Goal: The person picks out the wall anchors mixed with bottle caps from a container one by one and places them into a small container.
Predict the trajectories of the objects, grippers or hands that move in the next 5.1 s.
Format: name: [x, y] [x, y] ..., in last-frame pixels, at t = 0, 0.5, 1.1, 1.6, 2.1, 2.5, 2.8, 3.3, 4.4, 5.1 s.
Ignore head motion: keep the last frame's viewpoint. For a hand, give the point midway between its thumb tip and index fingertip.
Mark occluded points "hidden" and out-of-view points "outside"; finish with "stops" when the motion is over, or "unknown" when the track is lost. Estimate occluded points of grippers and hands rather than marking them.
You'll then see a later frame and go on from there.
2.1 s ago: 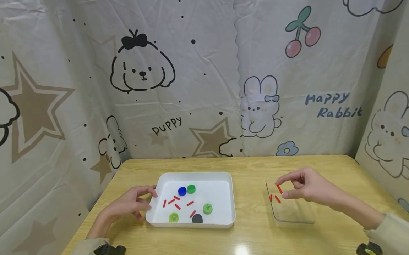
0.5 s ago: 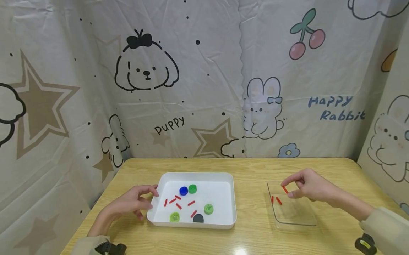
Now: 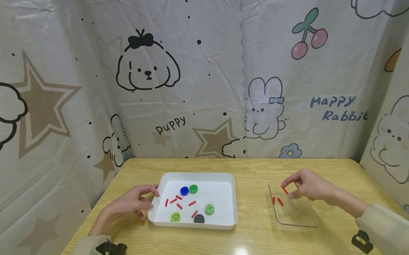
red wall anchor: [286, 191] [286, 192] [278, 204] stops
right hand: [282, 191] [283, 191] [271, 182] [242, 185] [214, 189] [202, 193] [198, 198] [195, 200] [198, 199] [199, 199]

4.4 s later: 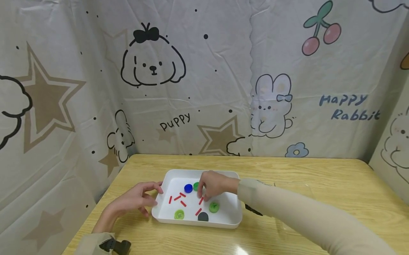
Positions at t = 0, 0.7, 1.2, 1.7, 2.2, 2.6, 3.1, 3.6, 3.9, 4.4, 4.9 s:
red wall anchor: [201, 200] [201, 201] [201, 202] [202, 199] [212, 194] [224, 187] [237, 186] [255, 187] [267, 187] [288, 188] [293, 190]
right hand: [202, 197] [203, 197] [203, 198] [204, 195] [214, 192] [226, 186] [239, 185] [257, 186] [268, 186] [289, 187] [294, 189]

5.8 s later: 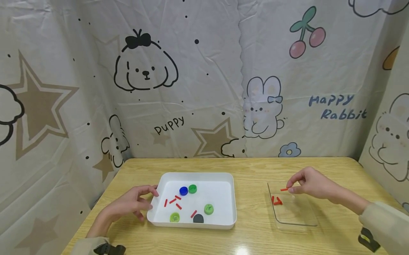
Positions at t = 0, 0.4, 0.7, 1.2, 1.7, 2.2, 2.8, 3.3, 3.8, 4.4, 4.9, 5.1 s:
red wall anchor: [284, 189] [284, 189] [290, 199] stops
right hand: [285, 189] [285, 188] [284, 187] [280, 186] [263, 185] [246, 181] [224, 182] [210, 184] [201, 192] [197, 204] stops

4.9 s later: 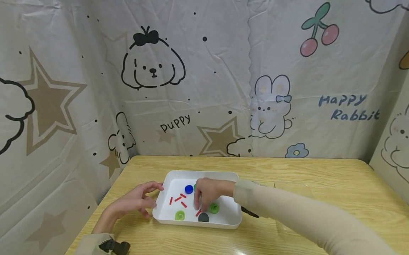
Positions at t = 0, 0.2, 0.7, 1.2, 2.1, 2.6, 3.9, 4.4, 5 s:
red wall anchor: [199, 212] [198, 212] [204, 205] [204, 204] [205, 204] [207, 199] [230, 186] [247, 187] [271, 188]
right hand: [201, 207] [200, 206] [206, 200] [206, 200] [206, 201] [208, 196] [233, 184] [250, 185] [272, 187]

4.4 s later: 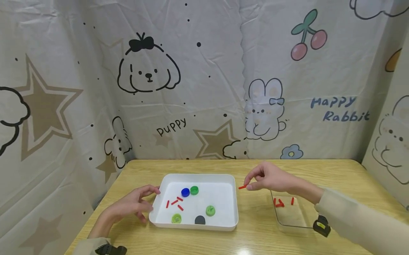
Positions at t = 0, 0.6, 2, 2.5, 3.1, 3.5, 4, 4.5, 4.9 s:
red wall anchor: [242, 188] [265, 188] [288, 192] [287, 192] [286, 193] [287, 201] stops
right hand: [245, 186] [267, 188] [289, 191] [288, 191] [287, 192] [287, 189] [276, 189] [257, 190] [244, 192]

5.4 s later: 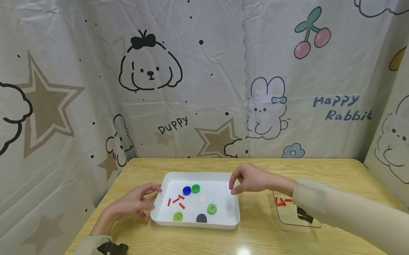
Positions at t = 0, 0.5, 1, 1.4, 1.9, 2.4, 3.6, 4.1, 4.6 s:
right hand: [231, 191] [214, 189] [196, 191] [188, 196] [181, 202] stops

